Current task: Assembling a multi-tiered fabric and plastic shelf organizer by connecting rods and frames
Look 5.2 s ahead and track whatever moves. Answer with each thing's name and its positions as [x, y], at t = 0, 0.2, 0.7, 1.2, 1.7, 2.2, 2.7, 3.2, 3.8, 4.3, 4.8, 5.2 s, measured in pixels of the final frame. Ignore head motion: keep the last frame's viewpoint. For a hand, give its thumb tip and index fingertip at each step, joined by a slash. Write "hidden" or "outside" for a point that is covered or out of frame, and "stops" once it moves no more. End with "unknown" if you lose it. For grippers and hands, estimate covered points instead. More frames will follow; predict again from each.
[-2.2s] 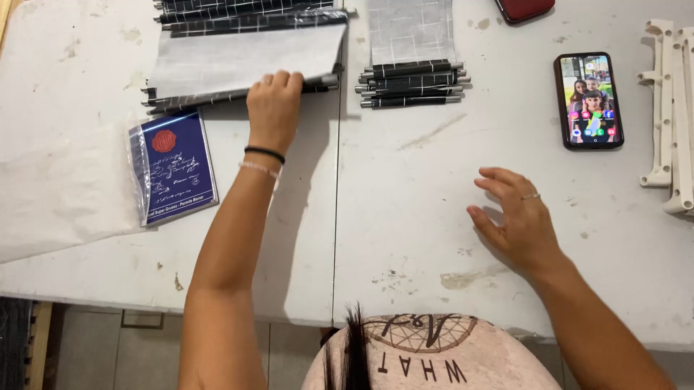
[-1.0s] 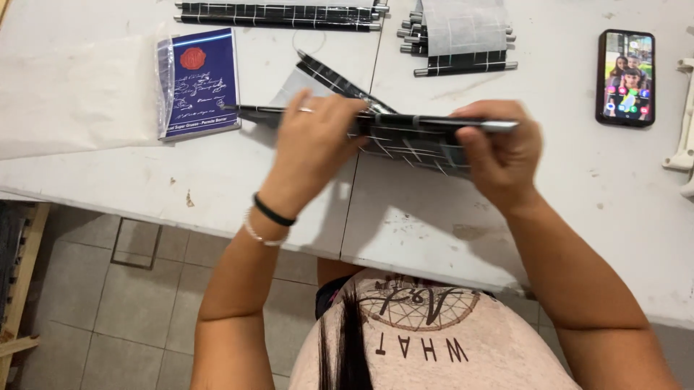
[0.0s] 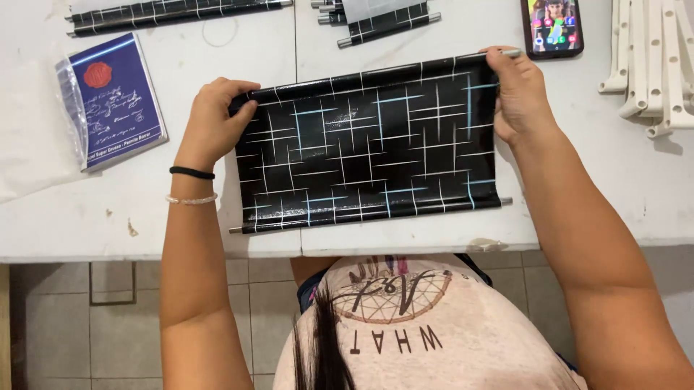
white plastic side frame bar: hidden hidden hidden hidden hidden hidden [663, 16] [407, 58] [180, 173] [206, 171] [216, 166] [215, 163]
left hand: [253, 102]/[261, 88] [242, 104]/[262, 88] [223, 112]/[228, 99] [219, 116]/[216, 97] [263, 147]/[259, 128] [281, 164]/[280, 144] [296, 169]/[297, 150] [288, 158]/[289, 126] [153, 119]/[151, 97] [205, 119]/[204, 96] [216, 118]/[207, 93] [216, 116]/[208, 91]
right hand: [489, 50]/[492, 52] [480, 64]/[486, 55] [479, 75]/[473, 63] [636, 41]/[666, 26] [651, 55]/[675, 38] [635, 17]/[653, 17] outside [409, 75]/[405, 75] [240, 107]/[243, 104] [232, 96]/[237, 91] [231, 96]/[233, 91] [230, 99]/[232, 90]

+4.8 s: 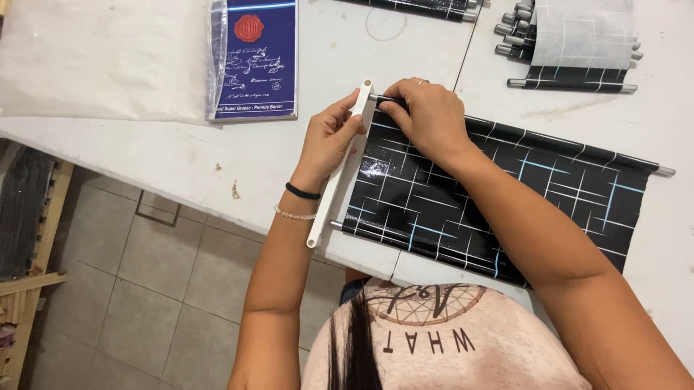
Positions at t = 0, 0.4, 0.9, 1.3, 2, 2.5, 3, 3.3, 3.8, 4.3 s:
black patterned fabric shelf panel with metal rods: [499, 193] [499, 195] [500, 202] [492, 205] [490, 203] [492, 205] [491, 203] [491, 202] [491, 203] [490, 209]
white plastic side frame bar: [339, 165] [342, 163] [342, 155] [353, 155] [351, 157] stops
left hand: [361, 119]/[360, 90] [362, 117]/[363, 89] [365, 111]/[371, 85] [376, 110]/[384, 84] [374, 113]/[380, 83] [375, 115]/[383, 85] stops
right hand: [385, 104]/[388, 97] [386, 108]/[388, 97] [599, 119]/[609, 100] [619, 172]/[625, 158] [622, 169]/[627, 161] [628, 168]/[637, 163] [629, 167]/[634, 165] [629, 168]/[635, 163] [627, 170]/[629, 165] [625, 173]/[622, 165]

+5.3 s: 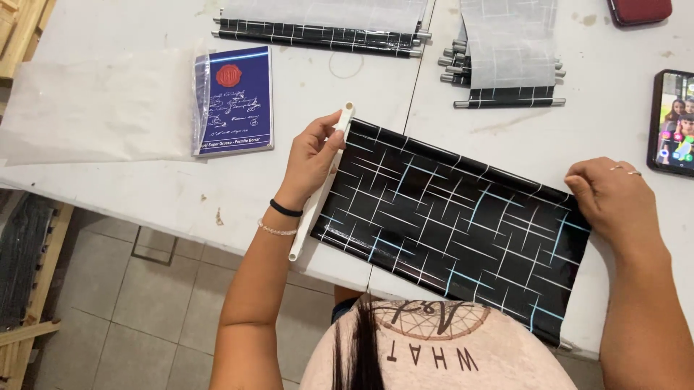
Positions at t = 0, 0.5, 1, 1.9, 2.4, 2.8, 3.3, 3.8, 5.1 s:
black patterned fabric shelf panel with metal rods: [450, 230] [441, 220] [439, 217] [465, 197] [466, 197] [450, 180] [449, 184] [452, 186] [460, 178]
white plastic side frame bar: [322, 183] [314, 178] [309, 177] [329, 159] [334, 169] [317, 165] stops
left hand: [340, 133]/[344, 114] [331, 126]/[337, 112] [323, 126]/[326, 103] [327, 157]/[325, 123] [332, 193]/[333, 201] [317, 182]/[321, 193] [321, 189]/[328, 186] [313, 188]/[320, 181] [317, 183]/[326, 177]
right hand: [571, 176]/[572, 176] [557, 182]/[568, 184] [576, 176]/[591, 198] [608, 151]/[641, 185] [600, 130]/[621, 162] [528, 166]/[557, 135] [356, 230]/[356, 228] [358, 225]/[362, 228] [361, 228]/[364, 229]

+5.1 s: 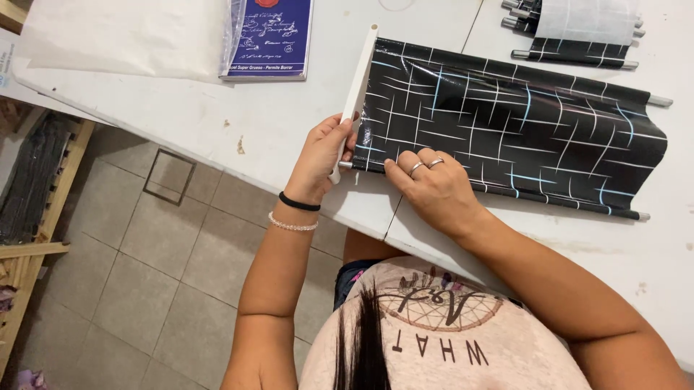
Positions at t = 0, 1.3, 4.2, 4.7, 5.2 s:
black patterned fabric shelf panel with metal rods: [507, 128] [524, 117] hidden hidden [554, 74]
white plastic side frame bar: [355, 101] [377, 91] hidden hidden [432, 50]
left hand: [349, 120]/[358, 116] [365, 129]/[379, 117] unknown
right hand: [392, 166]/[395, 169] [461, 210]/[466, 217] unknown

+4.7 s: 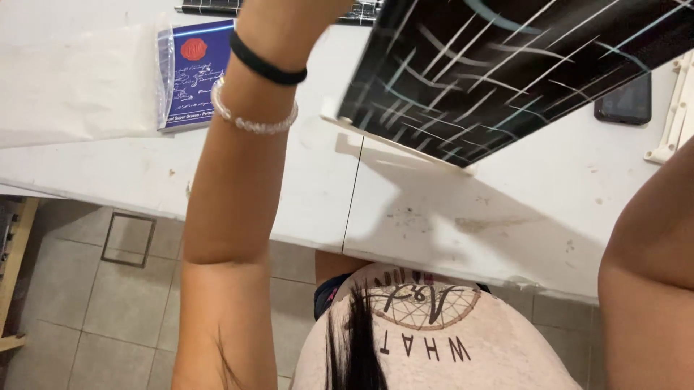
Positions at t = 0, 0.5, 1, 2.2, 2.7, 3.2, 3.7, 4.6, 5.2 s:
black patterned fabric shelf panel with metal rods: hidden [445, 89] [401, 159] [417, 164] [391, 169] [390, 162] [395, 156] [391, 155] [398, 157]
white plastic side frame bar: hidden [301, 97] [304, 133] [309, 142] [287, 144] [283, 139] [285, 136] [283, 134] [295, 131]
white plastic side frame bar: hidden hidden hidden outside [617, 150] [585, 146] [580, 167] [566, 169] [550, 176]

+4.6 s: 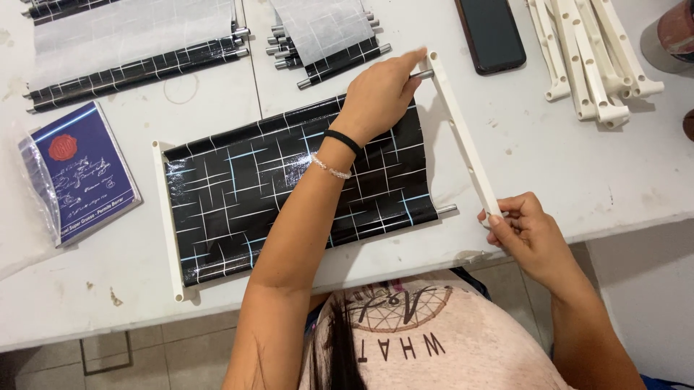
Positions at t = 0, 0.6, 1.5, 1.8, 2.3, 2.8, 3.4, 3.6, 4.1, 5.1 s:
black patterned fabric shelf panel with metal rods: [299, 186] [304, 189] [293, 189] [293, 189] [295, 189] [300, 180] [304, 183] [304, 184] [302, 183] [312, 194]
white plastic side frame bar: [167, 221] [174, 217] [157, 226] [156, 225] [158, 221] [160, 217] [164, 209] [162, 212] [163, 212] [179, 236]
white plastic side frame bar: [464, 139] [453, 150] [445, 138] [465, 120] [469, 106] [467, 139] [469, 155] stops
left hand: [413, 80]/[423, 51] [420, 86]/[434, 49] [410, 85]/[403, 46] [407, 89]/[406, 88] [422, 88]/[419, 90] [431, 75]/[418, 72] [440, 84]/[427, 93] [439, 85]/[426, 94] [439, 84]/[422, 98] [444, 81]/[430, 79]
right hand: [495, 221]/[495, 211] [485, 221]/[473, 178] [474, 173]/[459, 164] [492, 140]/[477, 123] [467, 113]/[449, 115] [461, 102]/[446, 82] [467, 92]/[459, 68] [465, 95]/[458, 62] [463, 98]/[463, 61] [460, 108]/[474, 60]

